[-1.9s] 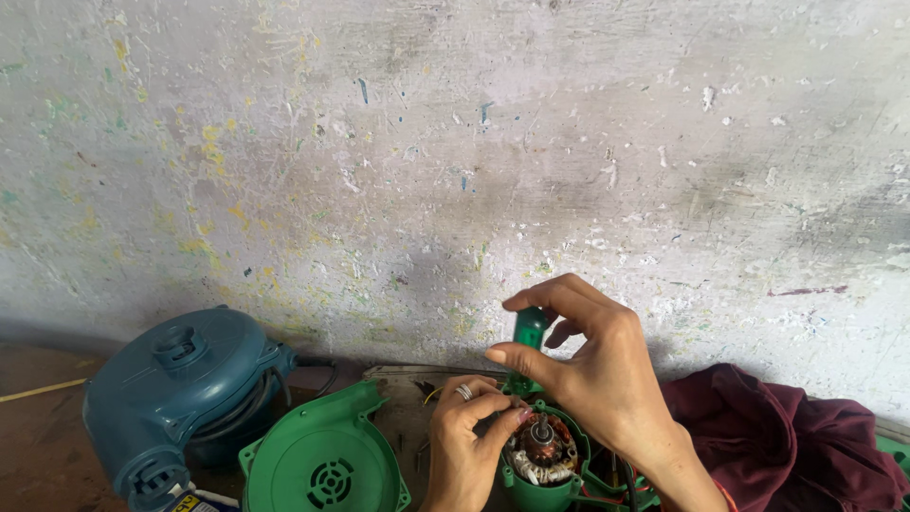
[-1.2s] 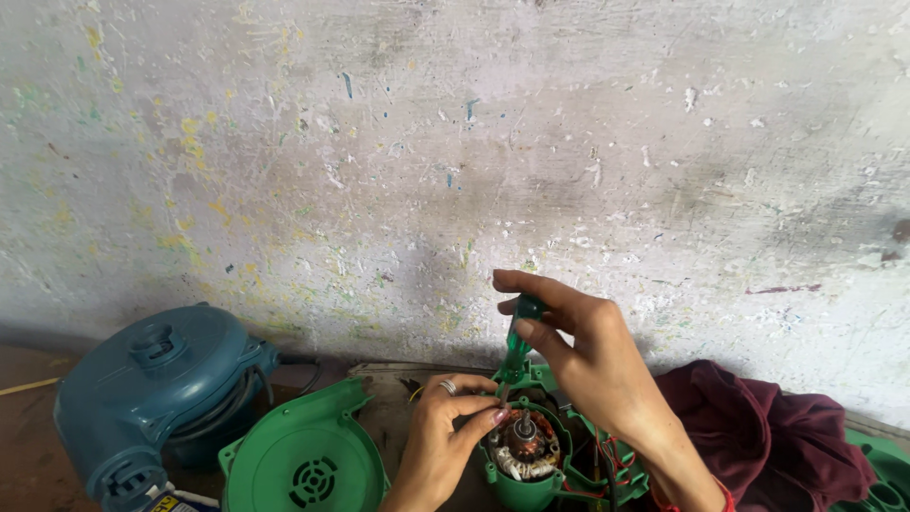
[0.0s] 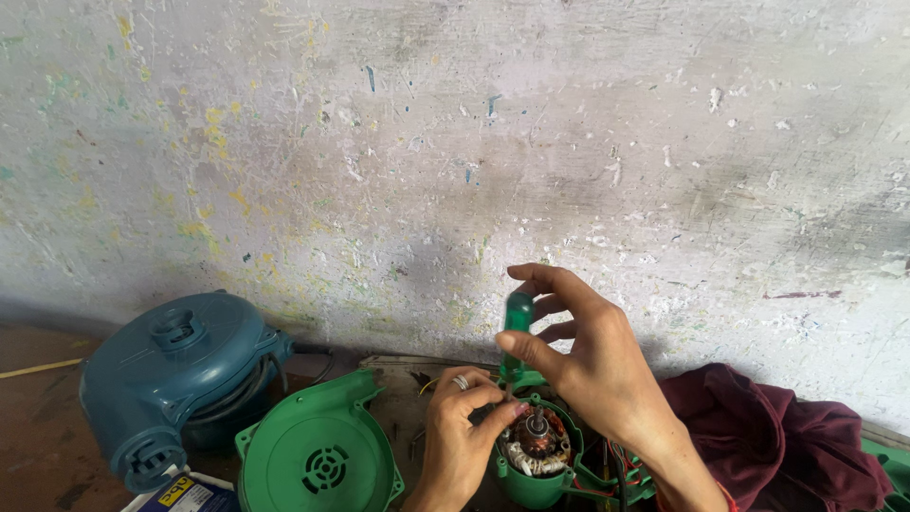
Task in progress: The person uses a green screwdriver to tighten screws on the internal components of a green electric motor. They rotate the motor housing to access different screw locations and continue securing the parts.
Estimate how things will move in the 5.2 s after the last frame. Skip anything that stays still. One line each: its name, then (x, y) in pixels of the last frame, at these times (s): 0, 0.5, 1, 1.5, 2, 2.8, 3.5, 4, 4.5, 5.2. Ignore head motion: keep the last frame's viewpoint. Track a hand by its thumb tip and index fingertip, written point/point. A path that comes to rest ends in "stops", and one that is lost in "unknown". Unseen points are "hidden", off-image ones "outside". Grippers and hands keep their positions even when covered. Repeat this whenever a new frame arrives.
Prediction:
green-handled screwdriver: (512, 353) (542, 352) (567, 345) (579, 346) (591, 344) (569, 343) (539, 359) (544, 360) (534, 363) (528, 365)
left hand: (523, 410)/(509, 402) (510, 425)/(507, 406) (505, 438)/(503, 426) (507, 435)/(499, 427) (501, 433)/(500, 411) (514, 434)/(502, 417) (504, 410)/(514, 397) (502, 413)/(509, 405) (503, 420)/(522, 388) (523, 409)/(524, 397)
right hand: (506, 342)/(514, 283) (542, 318)/(545, 271) (581, 298)/(585, 259) (591, 296)/(591, 265) (601, 293)/(601, 266) (580, 297)/(579, 271) (541, 318)/(542, 290) (546, 317)/(546, 288) (534, 325)/(534, 294) (519, 341)/(528, 299)

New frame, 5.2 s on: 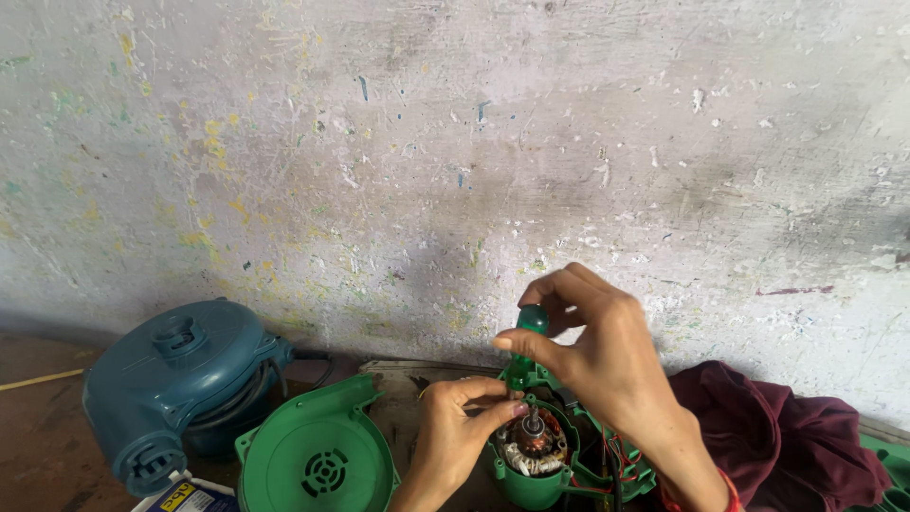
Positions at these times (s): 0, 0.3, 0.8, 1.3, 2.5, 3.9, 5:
left hand: (519, 411)/(520, 399) (517, 407)/(524, 395) (516, 409)/(522, 393) (520, 411)/(520, 396) (519, 405)/(526, 396) outside outside
right hand: (511, 342)/(519, 301) (510, 345)/(500, 302) (507, 343)/(509, 303) (510, 343)/(514, 297) (516, 341)/(500, 303) (517, 331)/(514, 293) (514, 331)/(511, 292)

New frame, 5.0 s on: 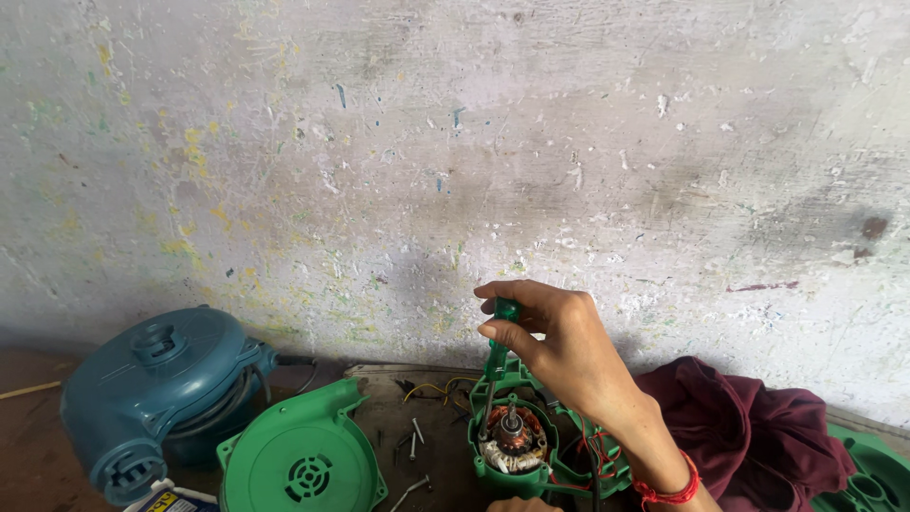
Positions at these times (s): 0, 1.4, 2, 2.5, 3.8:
left hand: outside outside/(435, 511) (496, 391)/(507, 362) (495, 400)/(489, 392) (497, 403)/(498, 396)

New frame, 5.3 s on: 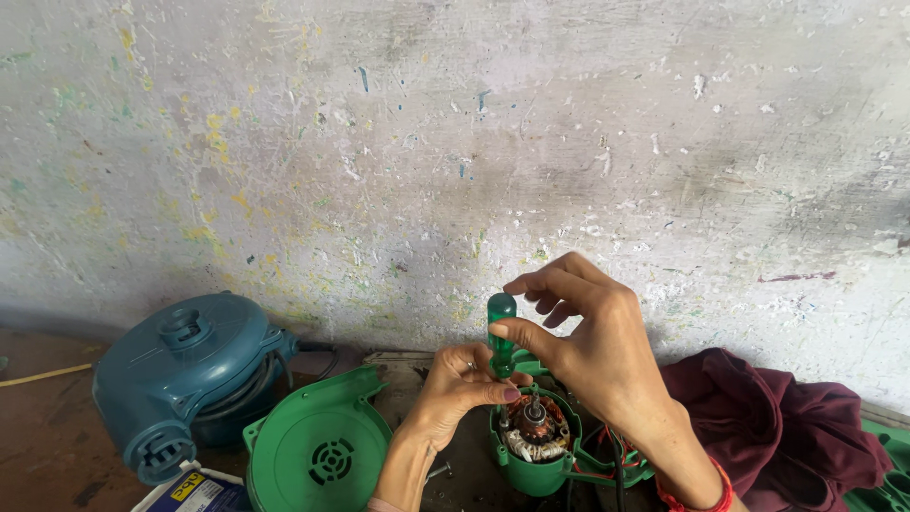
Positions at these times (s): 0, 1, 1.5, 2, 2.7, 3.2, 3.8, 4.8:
green-handled screwdriver: (502, 357) (523, 347) (523, 349) (518, 347) (505, 344) (512, 344) (512, 340) (519, 346)
left hand: (515, 392)/(492, 383) (519, 383)/(525, 376) (526, 383)/(522, 366) (523, 376)/(507, 372) (519, 383)/(498, 372) (517, 372)/(526, 370) (515, 370)/(526, 368) (521, 376)/(518, 372)
right hand: (497, 332)/(512, 289) (528, 305)/(519, 260) (523, 315)/(512, 261) (499, 324)/(502, 273) (496, 322)/(512, 273) (512, 303)/(507, 261) (527, 297)/(513, 257) (503, 308)/(512, 257)

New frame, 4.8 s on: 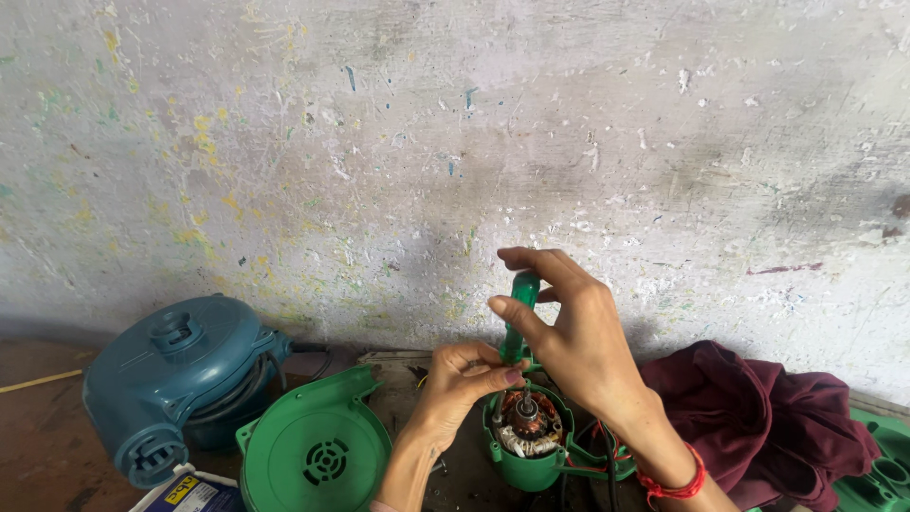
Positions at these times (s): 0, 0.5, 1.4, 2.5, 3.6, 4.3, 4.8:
green-handled screwdriver: (513, 343) (515, 343) (513, 341) (517, 348) (520, 350) (513, 342) (565, 308)
left hand: (516, 373)/(514, 369) (520, 378)/(528, 371) (515, 375)/(515, 374) (529, 384)/(509, 377) (530, 384)/(518, 381) (512, 395)/(507, 375) (499, 432)/(498, 411)
right hand: (497, 305)/(505, 254) (504, 306)/(498, 249) (509, 303)/(502, 250) (498, 318)/(502, 272) (496, 315)/(503, 262) (513, 318)/(519, 277) (581, 274)/(575, 219)

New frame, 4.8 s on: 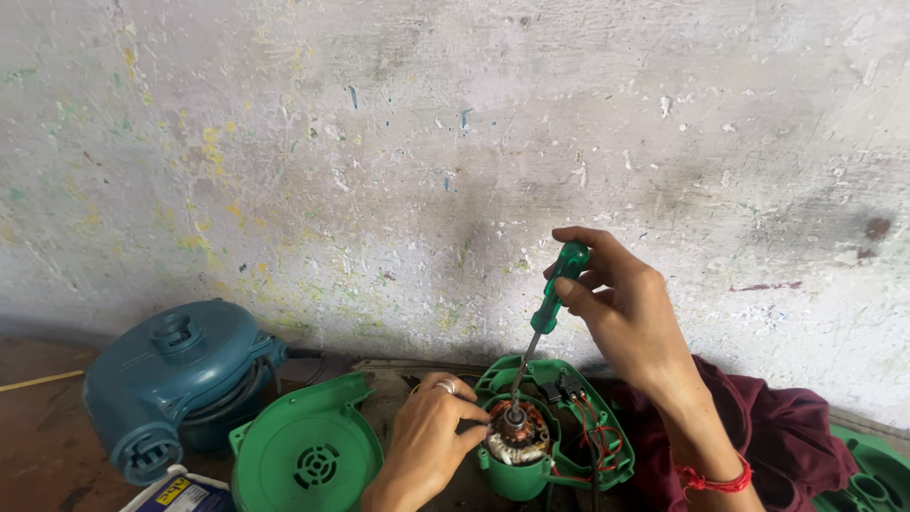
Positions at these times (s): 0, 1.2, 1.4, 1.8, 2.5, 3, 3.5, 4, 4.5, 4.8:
green-handled screwdriver: (545, 317) (549, 321) (546, 321) (545, 321) (540, 323) (581, 327) (670, 410) (657, 476) hidden hidden
green motor housing with copper-wound motor: (535, 437) (535, 437) (535, 437) (535, 437) (535, 437) (535, 437) (535, 437) (541, 435) (537, 437) (537, 411)
left hand: (483, 437)/(483, 418) (494, 427)/(487, 419) (492, 429)/(481, 417) (495, 423)/(482, 413) (432, 446)/(420, 441) (435, 407)/(438, 393) (478, 393)/(482, 389) (477, 394)/(491, 396) (480, 391)/(494, 394) (469, 392)/(531, 420)
right hand: (559, 286)/(555, 235) (559, 290)/(554, 245) (559, 290)/(554, 245) (557, 291)/(553, 246) (555, 295)/(551, 252) (589, 282)/(585, 241) (641, 357)/(633, 348) (567, 357)/(574, 341) (520, 405)/(533, 407) (545, 356)/(556, 372)

